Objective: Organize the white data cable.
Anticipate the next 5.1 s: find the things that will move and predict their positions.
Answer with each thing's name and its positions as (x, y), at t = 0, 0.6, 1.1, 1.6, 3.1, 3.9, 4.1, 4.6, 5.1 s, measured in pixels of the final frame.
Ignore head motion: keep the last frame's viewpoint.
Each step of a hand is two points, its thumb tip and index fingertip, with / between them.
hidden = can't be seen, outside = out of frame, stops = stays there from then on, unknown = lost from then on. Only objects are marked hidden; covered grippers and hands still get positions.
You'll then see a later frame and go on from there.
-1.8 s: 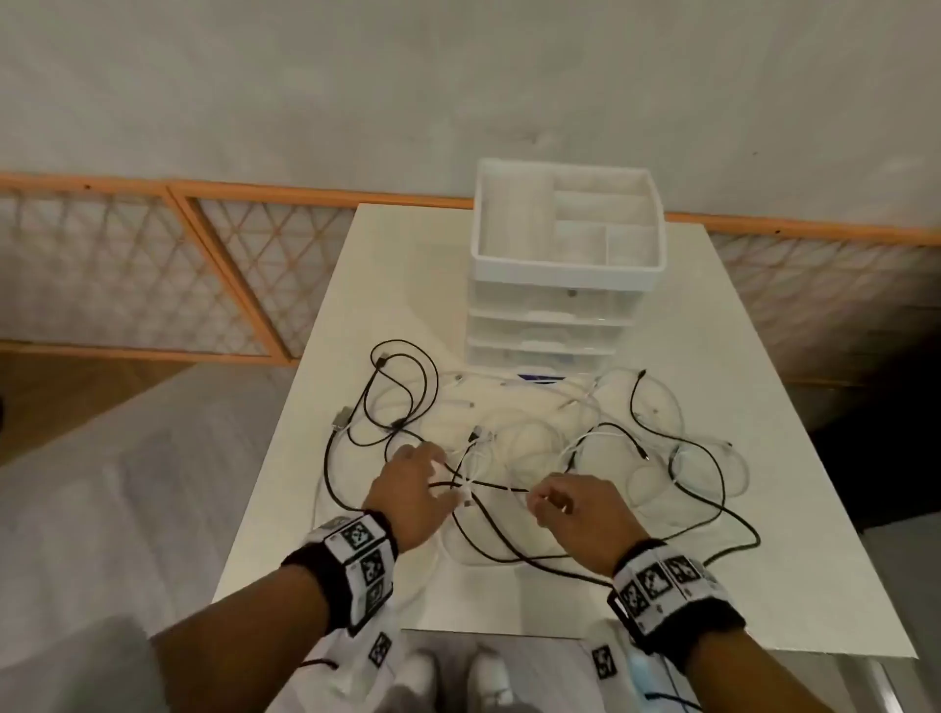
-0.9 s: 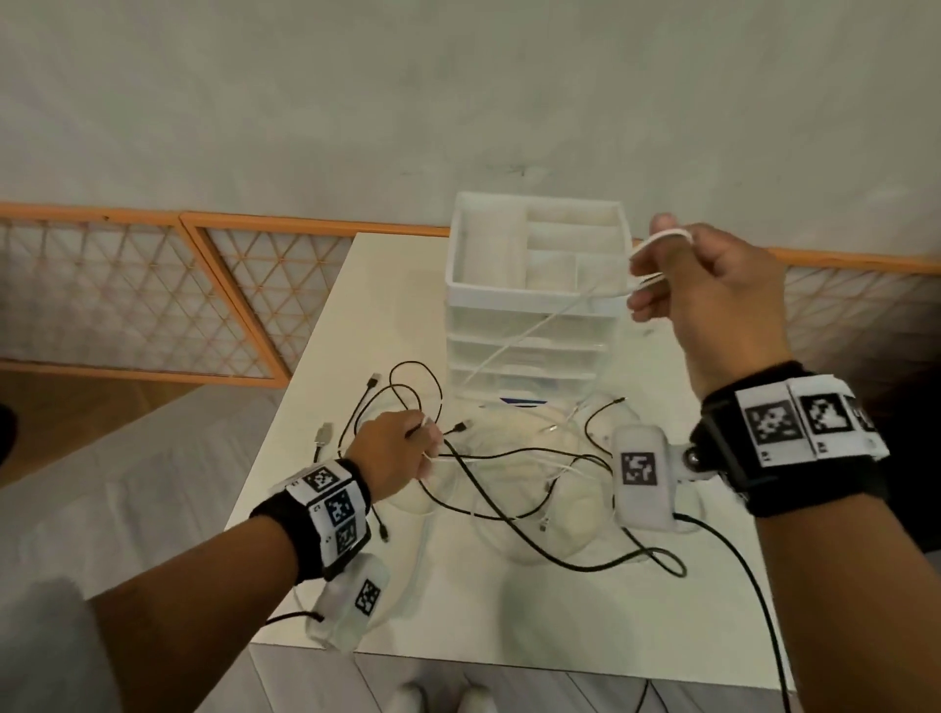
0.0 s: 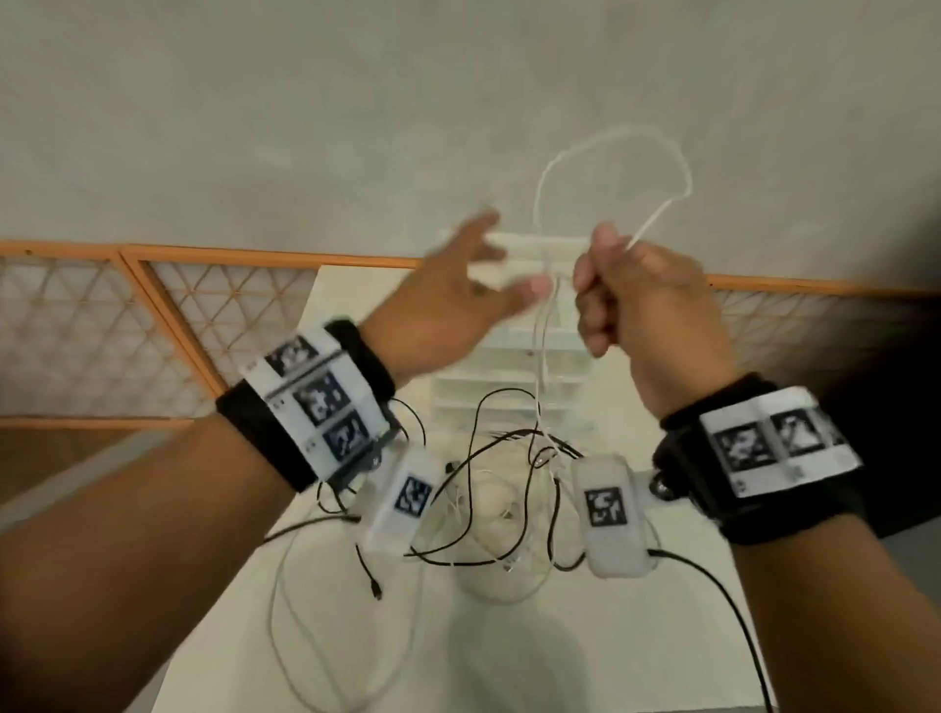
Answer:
white data cables: (544, 221) (540, 310) (576, 307) (575, 346) (494, 422) (527, 386) (546, 351) (534, 360) (525, 331)
left hand: (544, 278)/(504, 211) (551, 374)/(563, 370) (545, 363)/(541, 398) (423, 383)/(404, 438) (395, 452)/(402, 462) (492, 434)/(482, 441) (521, 309)/(504, 322) (484, 410)/(481, 440) (506, 392)/(486, 419)
right hand: (596, 234)/(580, 291) (576, 219)/(539, 274) (647, 235)/(628, 244) (739, 274)/(735, 261) (545, 469)/(543, 430) (465, 456)/(470, 438) (492, 388)/(485, 426) (661, 303)/(634, 330) (585, 287)/(572, 284)

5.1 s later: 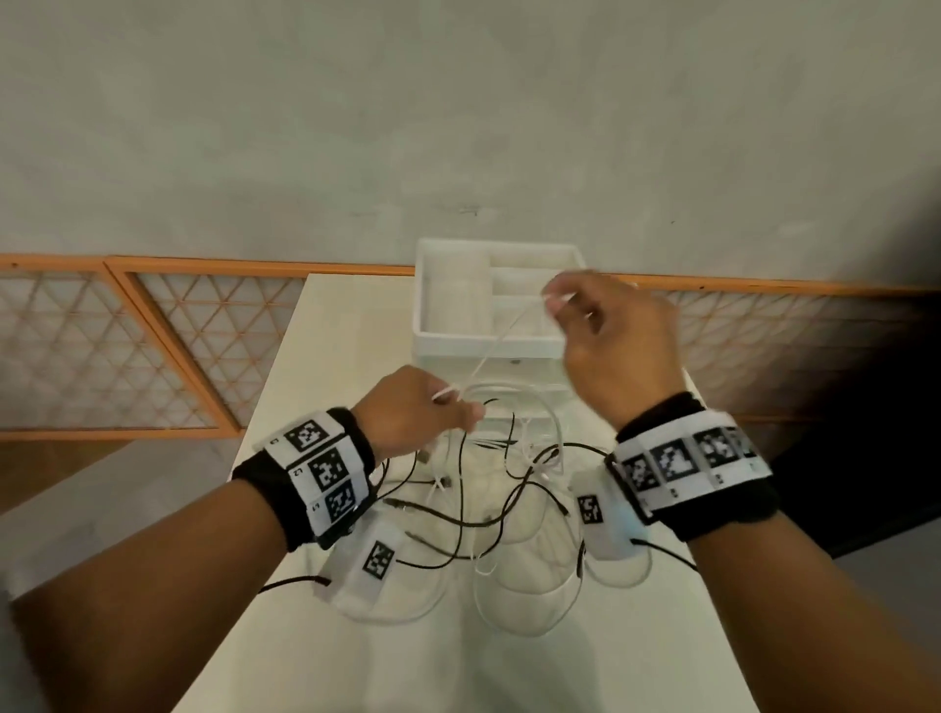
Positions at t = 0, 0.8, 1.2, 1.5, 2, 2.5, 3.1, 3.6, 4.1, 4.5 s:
white data cables: (500, 341) (555, 340) (493, 356) (527, 371) (493, 440) (469, 406) (448, 374) (474, 379) (498, 296) (542, 318)
left hand: (483, 403)/(463, 431) (431, 394)/(420, 442) (417, 375)/(421, 411) (516, 333)/(508, 381) (410, 453)/(423, 478) (400, 450)/(401, 473) (394, 401)/(404, 420) (459, 364)/(466, 396) (425, 309)/(423, 344) (455, 404)/(435, 449)
right hand: (558, 296)/(545, 293) (715, 231)/(670, 261) (650, 365)/(652, 299) (506, 392)/(509, 395) (587, 435)/(594, 383) (499, 461)/(497, 403) (459, 428)/(455, 414) (481, 395)/(482, 380) (493, 395)/(494, 426) (653, 206)/(621, 207)

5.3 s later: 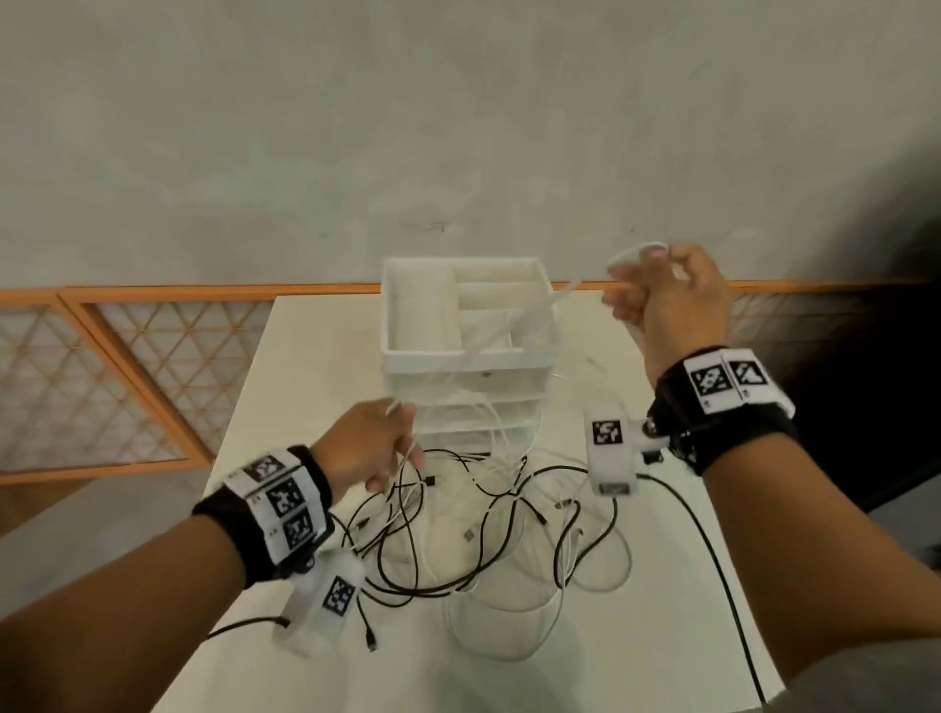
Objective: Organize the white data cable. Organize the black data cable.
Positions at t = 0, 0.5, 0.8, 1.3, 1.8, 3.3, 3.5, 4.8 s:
white data cables: (507, 326) (503, 319) (494, 309) (498, 261) (537, 339) (504, 337) (512, 379) (473, 441)
left hand: (412, 404)/(413, 432) (392, 436)/(394, 459) (381, 437)/(382, 460) (412, 384)/(382, 432) (406, 415)/(419, 436) (398, 327)/(409, 368) (397, 436)/(374, 477) (366, 503)/(370, 520)
right hand: (650, 253)/(647, 254) (615, 191)/(627, 179) (589, 182)/(594, 168) (614, 210)/(642, 192) (657, 256)/(675, 245) (595, 380)/(606, 396) (609, 305)/(614, 307) (470, 557)/(458, 534)

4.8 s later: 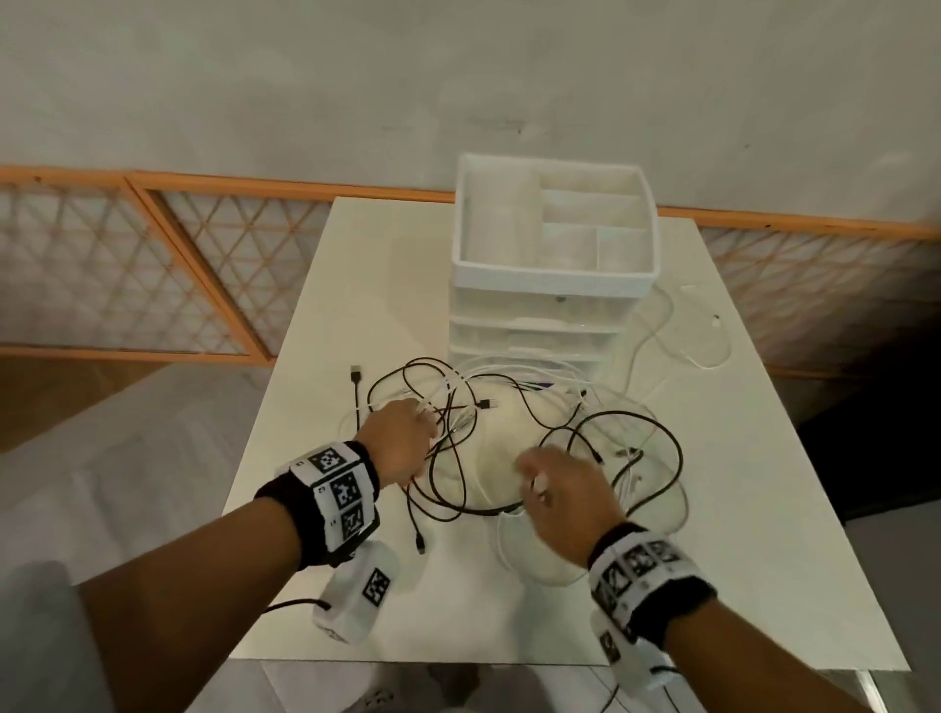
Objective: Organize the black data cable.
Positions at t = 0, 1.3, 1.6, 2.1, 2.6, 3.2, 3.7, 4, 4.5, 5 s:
white data cables: (544, 370) (538, 337) (545, 269) (586, 264) (581, 395) (572, 402) (567, 402) (556, 385) (607, 334) (606, 305)
thick black data cable: (588, 426) (553, 278) (583, 271) (604, 105) (672, 270) (667, 263) (684, 276) (624, 377) (622, 376) (611, 324)
left hand: (427, 419)/(430, 437) (443, 310)/(438, 354) (421, 214)/(427, 255) (544, 242)/(561, 259) (512, 390)/(510, 415) (490, 386)/(478, 395) (473, 399)/(465, 429) (466, 352)/(456, 382) (582, 252)/(550, 315) (508, 337)/(465, 376)
right hand: (526, 485)/(516, 461) (586, 287)/(584, 309) (654, 368)/(648, 390) (670, 103)/(615, 133) (869, 64)/(846, 33) outside/(837, 52) (881, 25)/(827, 87) (728, 206)/(738, 181) (582, 288)/(584, 250) (715, 285)/(700, 272)

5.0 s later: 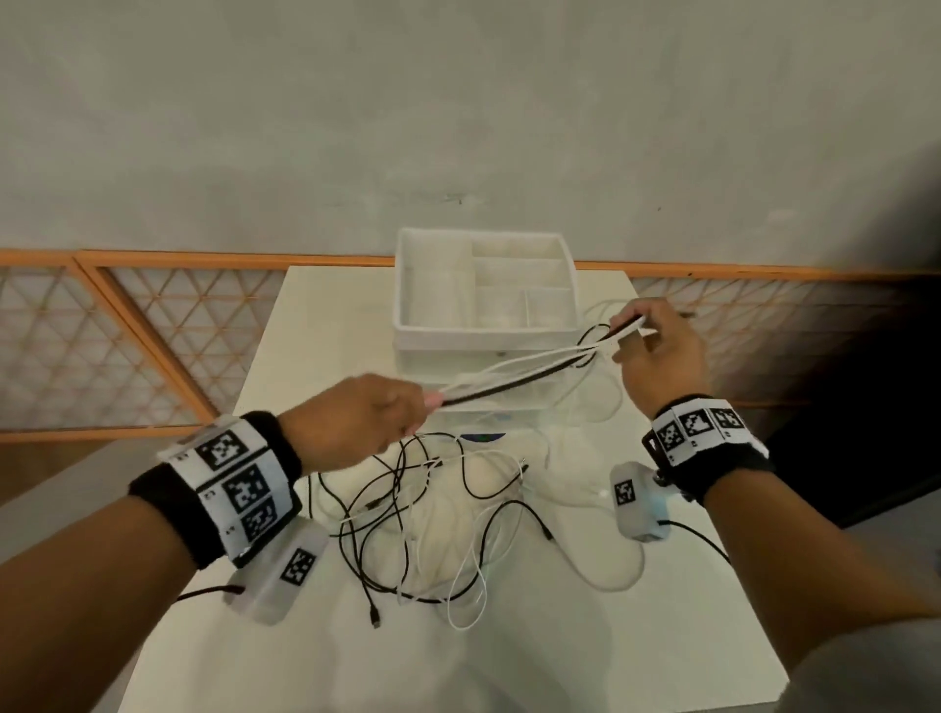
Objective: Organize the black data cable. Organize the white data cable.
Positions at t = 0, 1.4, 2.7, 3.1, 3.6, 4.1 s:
white data cables: (529, 360) (529, 415) (547, 301) (589, 281) (579, 295) (544, 296)
thick black data cable: (537, 376) (593, 399) (514, 418) (516, 443) stops
left hand: (439, 396)/(401, 436) (433, 432)/(381, 464) (436, 394)/(436, 426) (415, 356)/(412, 388) (380, 381)/(377, 418) (375, 391)/(370, 424)
right hand: (626, 335)/(610, 325) (625, 384)/(635, 375) (670, 199)/(666, 189) (753, 161)/(706, 189) (705, 122)/(669, 124) (664, 129)/(673, 114)

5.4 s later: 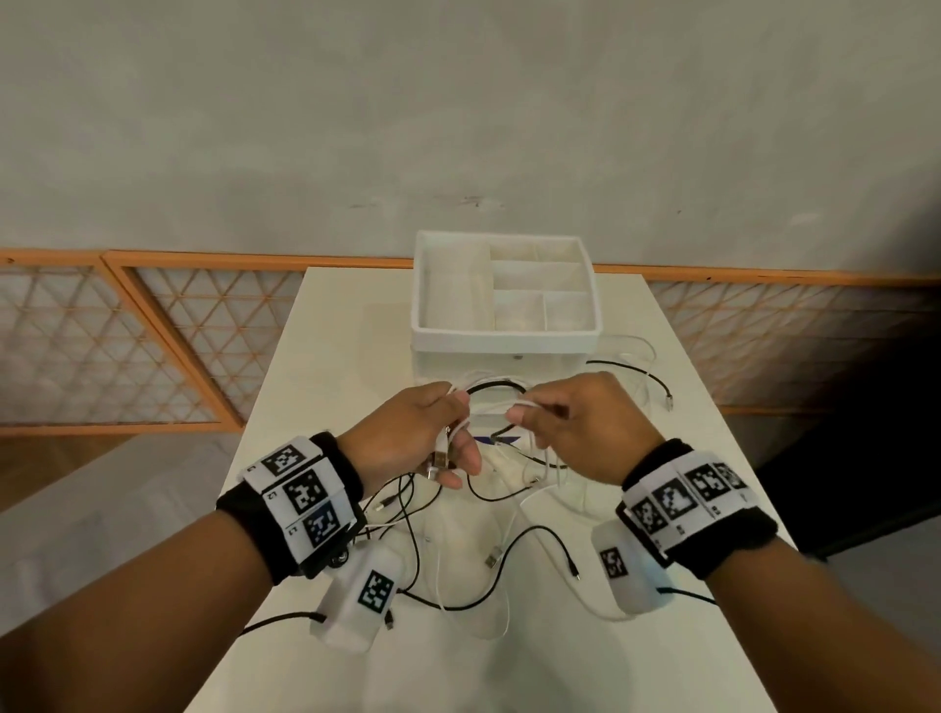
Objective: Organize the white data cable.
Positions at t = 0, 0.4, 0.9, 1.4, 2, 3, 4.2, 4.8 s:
white data cables: (497, 404) (513, 401) (509, 368) (507, 375) (515, 373) (523, 342) (556, 336) (550, 357)
thick black data cable: (507, 387) (513, 411) (517, 376) (536, 447) (528, 458) (499, 432) (492, 435) (525, 402)
left hand: (467, 390)/(468, 423) (480, 395)/(474, 438) (466, 419)/(417, 458) (430, 370)/(412, 411) (400, 368)/(396, 409) (451, 341)/(439, 373) (396, 309)/(385, 345) (502, 323)/(516, 348)
right hand: (511, 406)/(530, 434) (501, 435)/(493, 376) (576, 411)/(585, 376) (620, 517)/(609, 494) (692, 275)/(681, 275) (606, 298)/(590, 316) (700, 316)/(673, 327) (593, 285)/(562, 340)

